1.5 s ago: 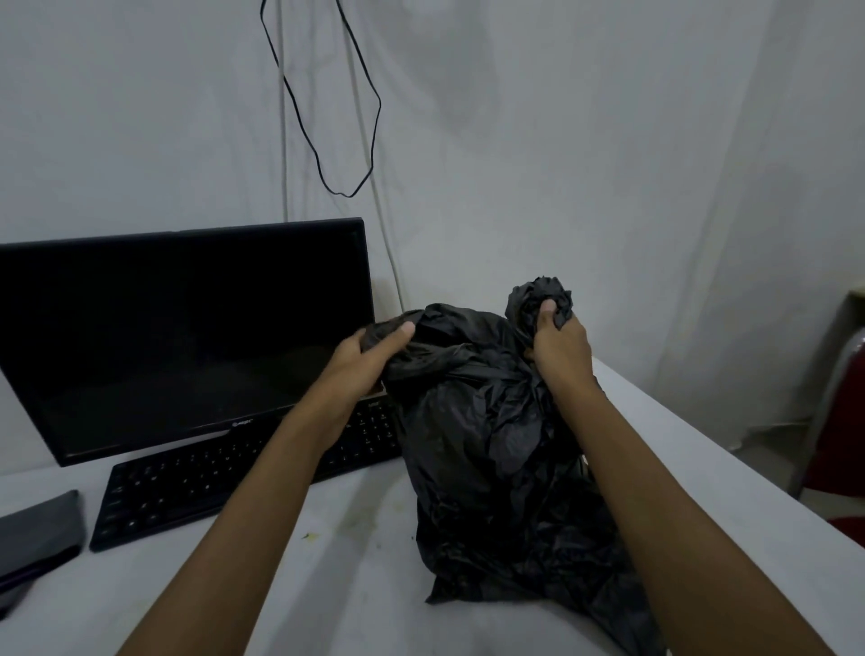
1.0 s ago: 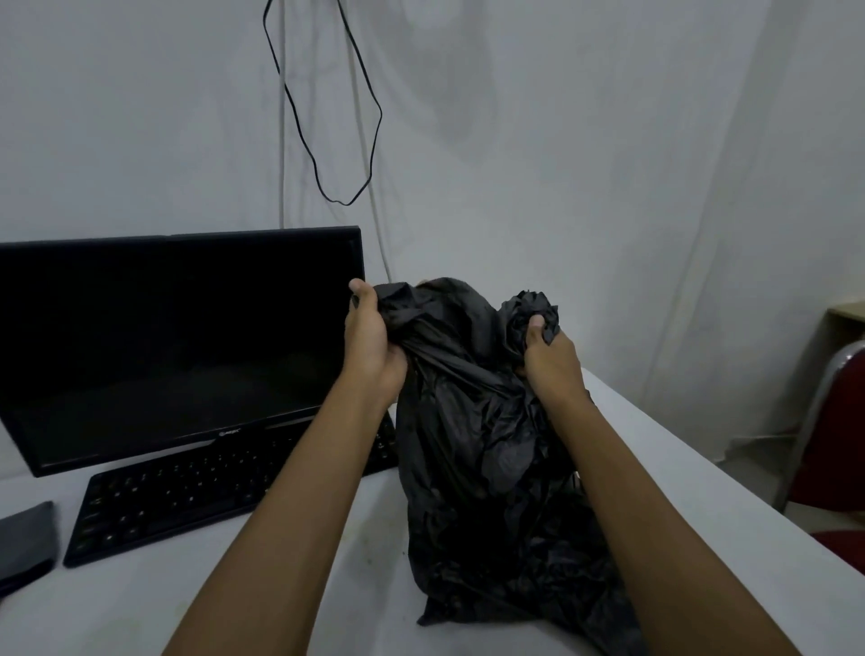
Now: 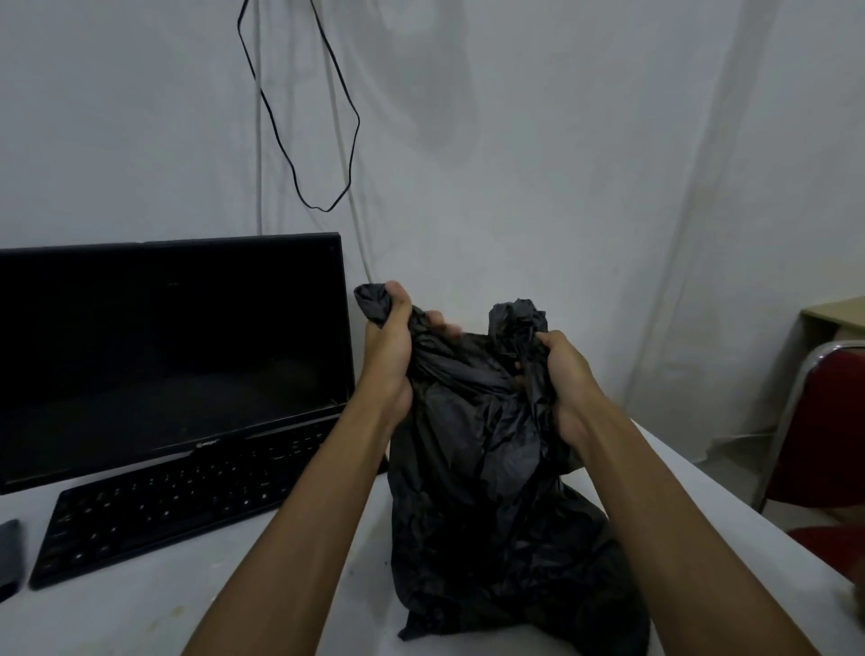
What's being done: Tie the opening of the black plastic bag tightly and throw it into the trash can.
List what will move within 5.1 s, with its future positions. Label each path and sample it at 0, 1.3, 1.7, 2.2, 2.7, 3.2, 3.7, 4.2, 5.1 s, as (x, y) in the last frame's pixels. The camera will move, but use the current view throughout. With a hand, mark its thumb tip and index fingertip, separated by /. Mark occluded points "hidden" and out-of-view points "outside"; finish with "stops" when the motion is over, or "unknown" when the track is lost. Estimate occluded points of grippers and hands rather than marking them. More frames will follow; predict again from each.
black plastic bag: (484, 480) (532, 490) (545, 493) (525, 496) (530, 500) (529, 503) (539, 501) (550, 507) (547, 524)
left hand: (403, 278)/(434, 314) (552, 347)/(531, 319) (539, 367)/(518, 319) (514, 326)/(507, 364) (526, 332)/(518, 327) (501, 335)/(508, 346) (505, 364)/(516, 340) (518, 375)/(532, 364) (448, 403)/(473, 370)
right hand: (534, 343)/(514, 353) (535, 287)/(544, 323) (547, 305)/(562, 310) (523, 369)/(520, 370) (553, 351)/(544, 331) (558, 362)/(548, 335) (589, 344)/(567, 332) (530, 372)/(559, 359) (627, 392)/(631, 403)

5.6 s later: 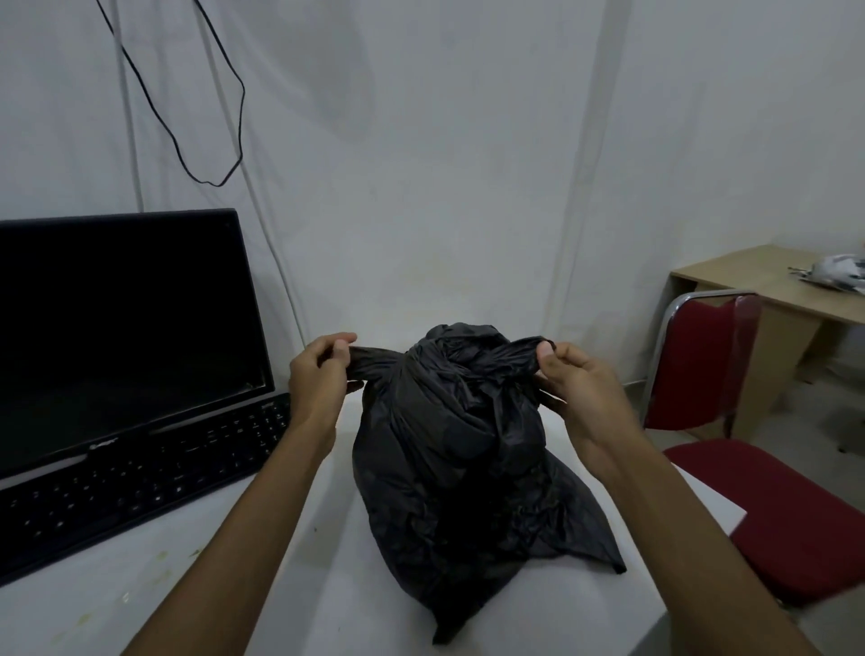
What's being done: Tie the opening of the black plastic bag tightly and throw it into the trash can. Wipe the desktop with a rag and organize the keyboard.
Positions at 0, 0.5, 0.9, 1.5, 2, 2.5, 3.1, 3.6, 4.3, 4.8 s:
black plastic bag: (459, 471) (459, 477) (471, 469) (483, 471) (732, 609) outside outside outside hidden hidden
left hand: (341, 346)/(360, 340) (470, 373)/(438, 350) (469, 366)/(465, 338) (463, 364)/(420, 333) (703, 455)/(657, 414) outside/(841, 645) outside outside (91, 566)/(121, 530) outside
right hand: (539, 347)/(531, 366) (540, 378)/(545, 392) (567, 460)/(552, 462) (495, 365)/(513, 362) (767, 466)/(781, 458) outside outside outside (242, 501)/(219, 490) outside

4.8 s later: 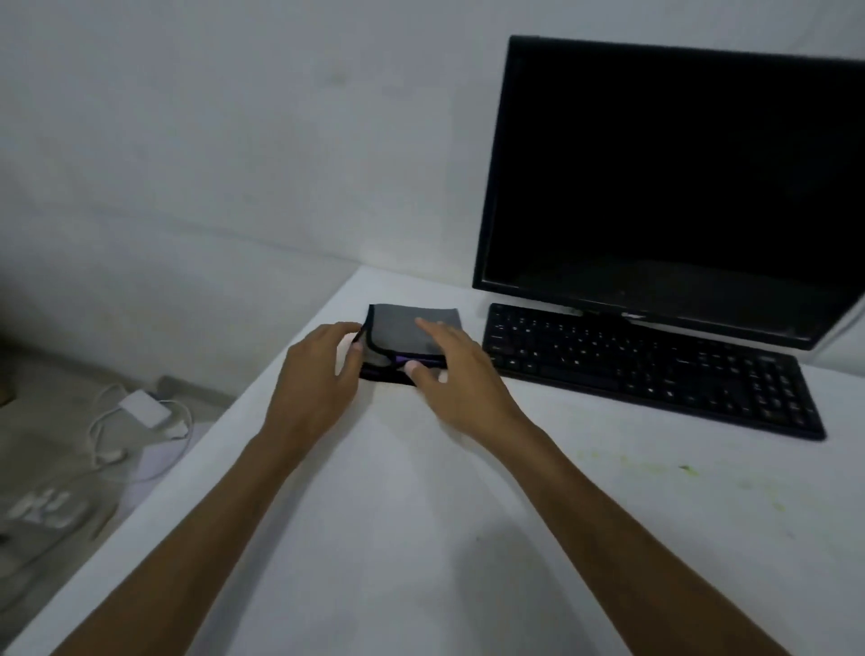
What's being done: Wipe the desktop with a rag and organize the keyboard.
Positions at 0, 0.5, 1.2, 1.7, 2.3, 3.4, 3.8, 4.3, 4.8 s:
gray and purple rag: (408, 341) (407, 341) (431, 411) (530, 420) (484, 454) (427, 428) (573, 473) (677, 497) (846, 520)
left hand: (352, 347)/(355, 331) (335, 348)/(327, 332) (347, 374)/(344, 371) (423, 379)/(422, 351) (394, 379)/(397, 348) (331, 376)/(337, 348) (450, 424)/(461, 384) (564, 453)/(568, 408) (636, 472)/(645, 425)
right hand: (409, 359)/(420, 314) (374, 347)/(387, 317) (423, 419)/(406, 401) (528, 430)/(510, 405) (486, 465)/(464, 433) (434, 443)/(395, 422) (594, 504)/(544, 465) (723, 545)/(656, 489) (858, 545)/(817, 490)

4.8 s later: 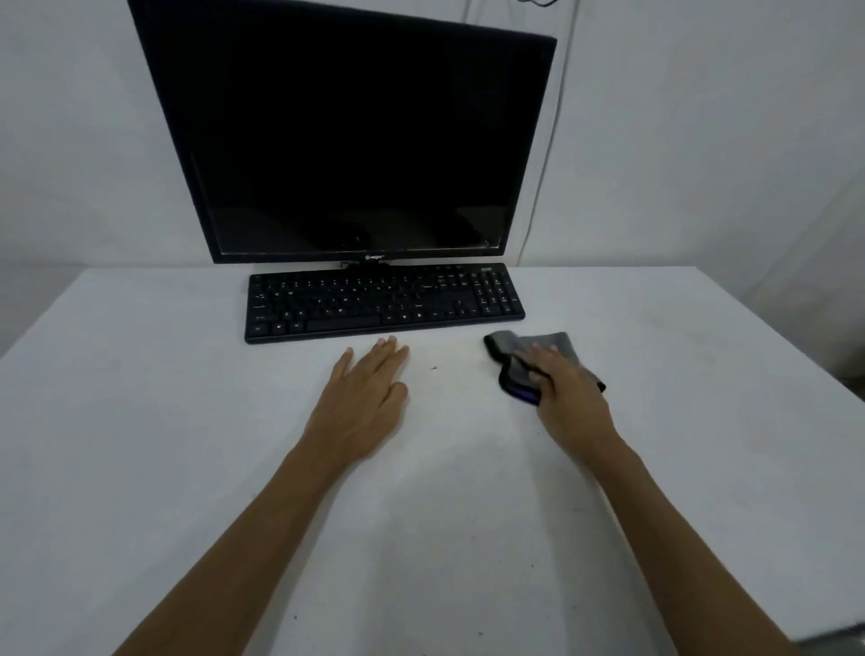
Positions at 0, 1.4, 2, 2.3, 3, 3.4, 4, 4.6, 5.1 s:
gray and purple rag: (541, 367) (457, 379) (322, 380) (237, 405) (131, 387) (162, 329) (167, 323) stops
black keyboard: (385, 300) (385, 300) (385, 300) (385, 300) (385, 300) (385, 300) (385, 300) (385, 295) (381, 337)
left hand: (393, 385)/(401, 346) (340, 360)/(342, 328) (195, 380)/(202, 351) (207, 377)/(217, 338) (172, 396)/(188, 348) (201, 333)/(191, 299) (247, 311)/(242, 282) (342, 316)/(335, 282) (328, 358)/(327, 320)
right hand: (543, 380)/(519, 353) (444, 392)/(440, 358) (313, 392)/(300, 363) (268, 341)/(256, 328) (391, 328)/(391, 303) (392, 308)/(397, 286) (398, 303)/(406, 285) (403, 307)/(414, 290) (398, 350)/(410, 332)

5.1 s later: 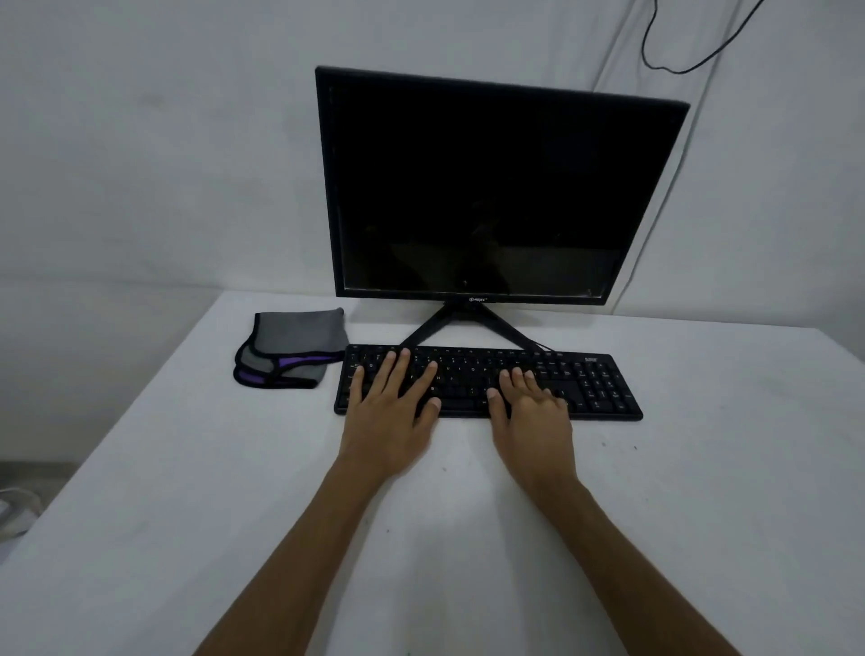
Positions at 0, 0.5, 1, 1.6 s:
black keyboard: (485, 381) (446, 457) (449, 452) (466, 443)
left hand: (433, 397)/(430, 359) (417, 433)/(407, 395) (462, 445)/(456, 396) (483, 439)/(474, 390)
right hand: (497, 395)/(507, 377) (558, 414)/(568, 379) (551, 431)/(553, 395) (569, 424)/(570, 392)

